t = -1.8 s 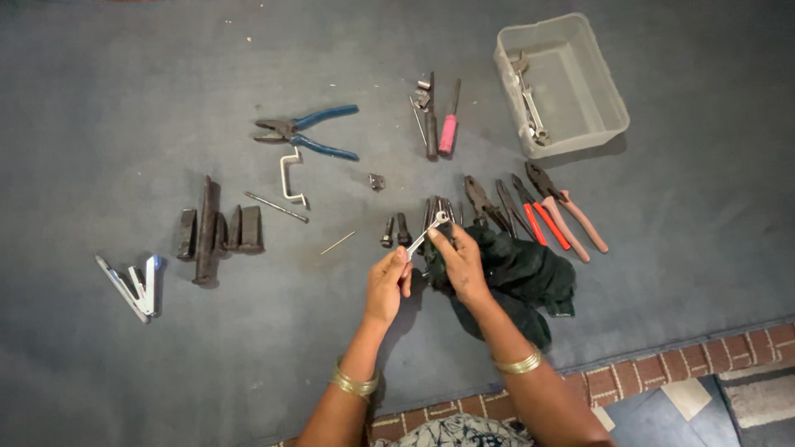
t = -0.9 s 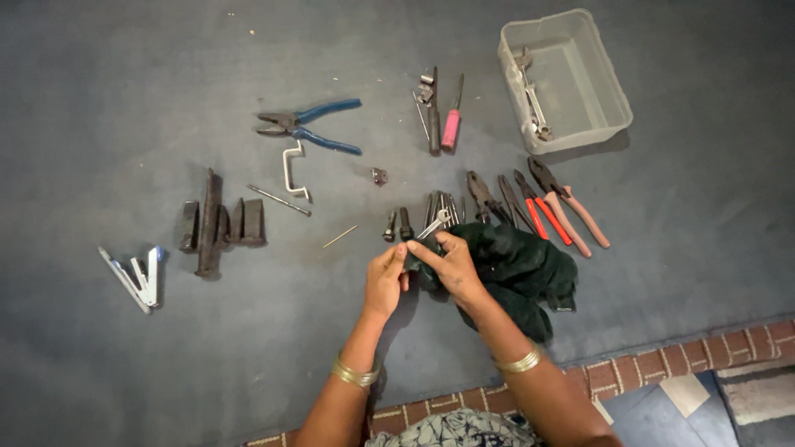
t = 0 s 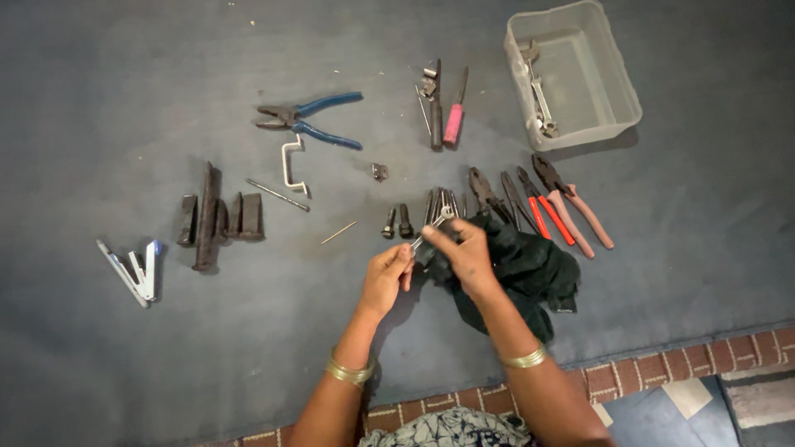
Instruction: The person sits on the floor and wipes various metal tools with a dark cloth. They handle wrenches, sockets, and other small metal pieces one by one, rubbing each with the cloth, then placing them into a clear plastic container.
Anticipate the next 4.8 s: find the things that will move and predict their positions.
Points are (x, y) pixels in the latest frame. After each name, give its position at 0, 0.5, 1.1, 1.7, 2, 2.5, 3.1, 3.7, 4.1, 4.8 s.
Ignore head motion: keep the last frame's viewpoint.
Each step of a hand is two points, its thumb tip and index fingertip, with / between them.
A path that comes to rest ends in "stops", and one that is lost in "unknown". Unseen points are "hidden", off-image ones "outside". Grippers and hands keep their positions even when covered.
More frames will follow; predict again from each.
small silver wrench: (426, 233) (426, 232) (426, 230) (430, 228) (426, 226) (427, 225) (429, 231) (429, 228) (406, 249) (419, 235)
left hand: (404, 246)/(410, 268) (407, 247)/(409, 272) (409, 249)/(415, 269) (416, 254)/(416, 276) (412, 251)/(412, 275) (415, 252)/(418, 277) (425, 262)/(426, 288) (386, 243)/(399, 253) (372, 237)/(404, 235) (396, 242)/(412, 246)
right hand: (427, 233)/(428, 237) (439, 223)/(438, 227) (418, 241)/(419, 240) (429, 229)/(425, 239) (422, 243)/(419, 233) (427, 234)/(418, 234) (426, 227)/(428, 242) (427, 232)/(422, 242) (403, 255)/(407, 256) (441, 219)/(442, 233)

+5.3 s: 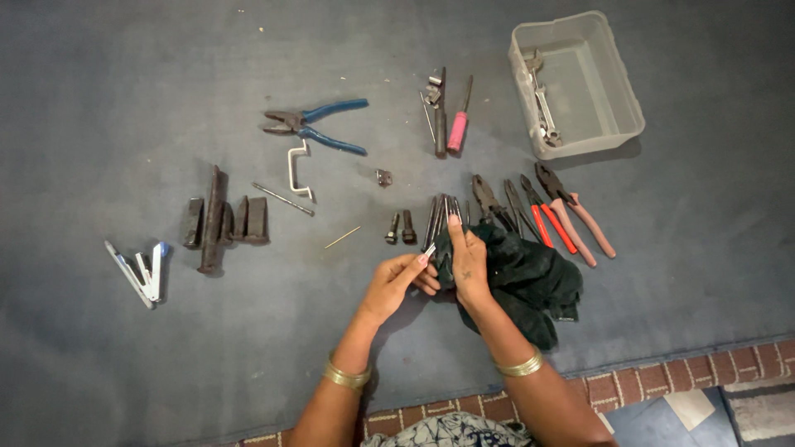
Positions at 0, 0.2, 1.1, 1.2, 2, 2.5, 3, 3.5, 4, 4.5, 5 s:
small silver wrench: (430, 251) (430, 236) (436, 244) (437, 250) (432, 249) (439, 240) (421, 235) (409, 246) (387, 254) (583, 119) (563, 115)
dark green cloth: (520, 277) (522, 278) (523, 279) (526, 279) (522, 275) (518, 275) (522, 273) (521, 273) (515, 274) (525, 266) (521, 250)
left hand: (420, 259)/(432, 273) (413, 253)/(422, 269) (415, 257)/(422, 277) (420, 261)/(425, 277) (416, 257)/(420, 276) (406, 250)/(417, 265) (394, 243)/(404, 257) (380, 239)/(388, 258) (364, 231)/(374, 248) (374, 230)/(386, 237) (381, 229)/(393, 238)
right hand: (454, 219)/(447, 243) (423, 240)/(427, 251) (433, 239)/(439, 247) (447, 227)/(450, 239) (446, 224)/(447, 240) (416, 241)/(424, 256) (441, 227)/(433, 234) (461, 211)/(449, 218) (400, 269)/(403, 269) (583, 142)/(585, 146) (558, 111)/(570, 108)

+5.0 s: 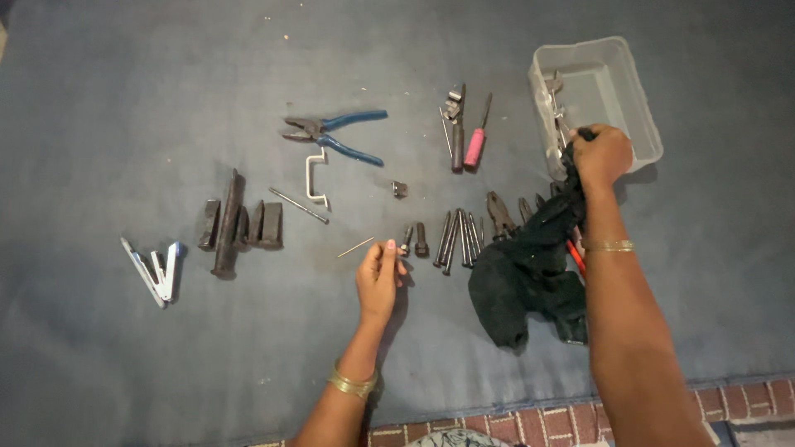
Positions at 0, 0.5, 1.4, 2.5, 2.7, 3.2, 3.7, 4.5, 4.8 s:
small silver wrench: (579, 139) (562, 134) hidden hidden hidden hidden hidden hidden hidden
dark green cloth: (528, 271) (528, 271) outside (578, 396) (578, 394) (563, 394) (565, 392) (555, 394) (553, 395)
long dark nail: (442, 238) (442, 238) (442, 238) (429, 242) (423, 242) (444, 267) (433, 263) (420, 275) (419, 284)
left hand: (390, 244)/(401, 253) (390, 244)/(401, 253) (416, 262)/(410, 263) (424, 265)/(416, 258) (418, 262)/(410, 255) (448, 292)/(439, 279) (433, 273)/(427, 264) (415, 273)/(418, 269) (414, 269)/(419, 265)
right hand: (572, 133)/(585, 131) (577, 132)/(590, 133) outside (472, 315)/(461, 301) (476, 301)/(473, 287) (465, 264)/(446, 259) (450, 251)/(448, 261) (424, 281)/(422, 286) (425, 280)/(419, 297)

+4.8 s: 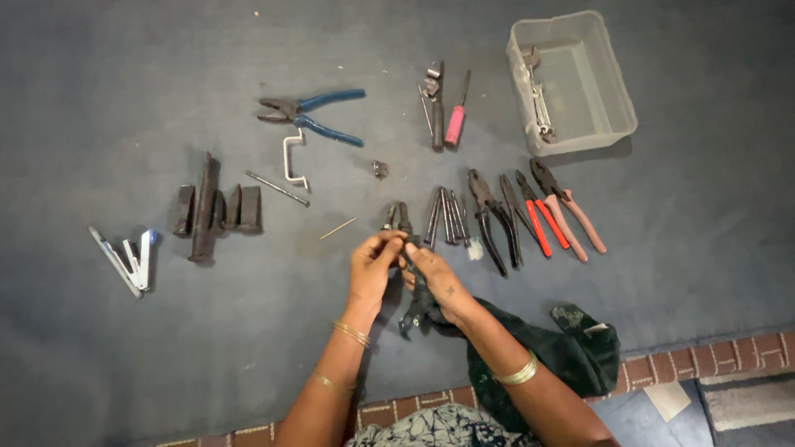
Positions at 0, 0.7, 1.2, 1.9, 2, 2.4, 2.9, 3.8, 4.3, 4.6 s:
long dark nail: (405, 255) (398, 246) (395, 246) (393, 245) (391, 242) (391, 236) (383, 238) (385, 235) (419, 260) (421, 263)
left hand: (399, 240)/(404, 235) (388, 237)/(393, 236) (383, 236)/(393, 228) (388, 238)/(396, 232) (382, 238)/(388, 233) (395, 246)/(400, 233) (386, 241)/(388, 232) (387, 238)/(395, 228) (418, 260)/(426, 261) (417, 261)/(425, 272)
right hand: (411, 249)/(406, 266) (406, 250)/(404, 249) (411, 254)/(401, 269) (407, 259)/(402, 273) (405, 263)/(405, 263) (411, 259)/(410, 276) (410, 256)/(410, 272) (400, 269)/(412, 278) (431, 237)/(435, 241) (432, 247)/(443, 241)

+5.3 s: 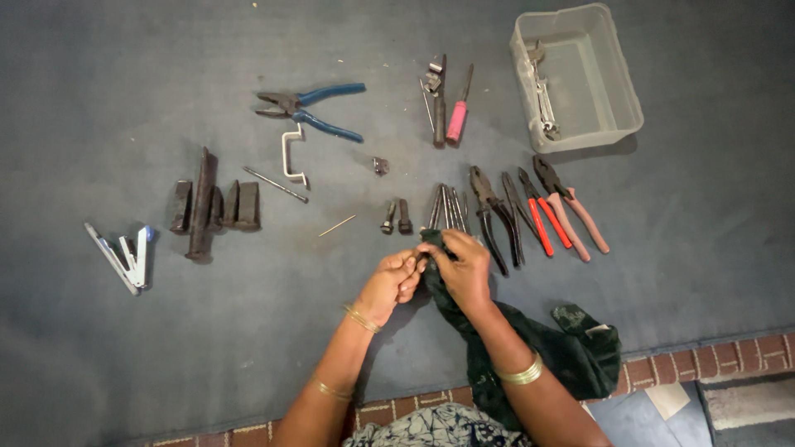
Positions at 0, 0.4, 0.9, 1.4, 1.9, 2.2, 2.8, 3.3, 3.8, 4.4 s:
long dark nail: (420, 258) (426, 260) (420, 252) (416, 248) (424, 257) (420, 253) (419, 250) (420, 242) (427, 250) (433, 245)
left hand: (415, 256)/(420, 269) (421, 274)/(422, 272) (421, 254)/(433, 252) (396, 260)/(412, 241) (415, 259)/(422, 269) (412, 252)/(419, 264) (416, 253)/(425, 261) (418, 249)/(416, 261) (429, 254)/(431, 276) (424, 253)/(429, 277)
right hand: (430, 245)/(434, 238) (441, 248)/(445, 242) (458, 222)/(426, 229) (430, 242)/(429, 245) (434, 242)/(431, 246) (433, 241)/(428, 247) (425, 239)/(421, 245) (438, 232)/(433, 243) (435, 229)/(433, 246) (448, 229)/(438, 240)

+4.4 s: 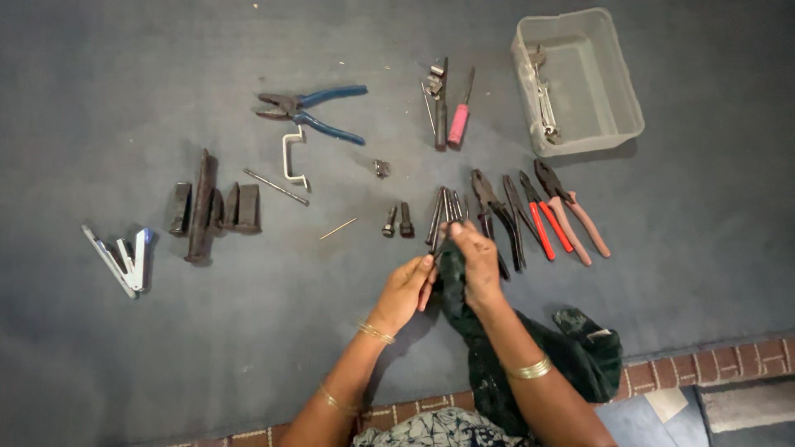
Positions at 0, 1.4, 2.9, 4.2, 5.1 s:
long dark nail: (437, 250) (425, 251) (424, 243) (409, 254) (425, 246)
left hand: (428, 258)/(433, 282) (405, 242)/(402, 280) (404, 241)/(408, 265) (416, 260)/(408, 249) (409, 255)/(410, 260)
right hand: (452, 234)/(442, 245) (439, 247)/(438, 246) (442, 235)/(442, 235) (430, 241)/(432, 252) (427, 251)/(424, 240)

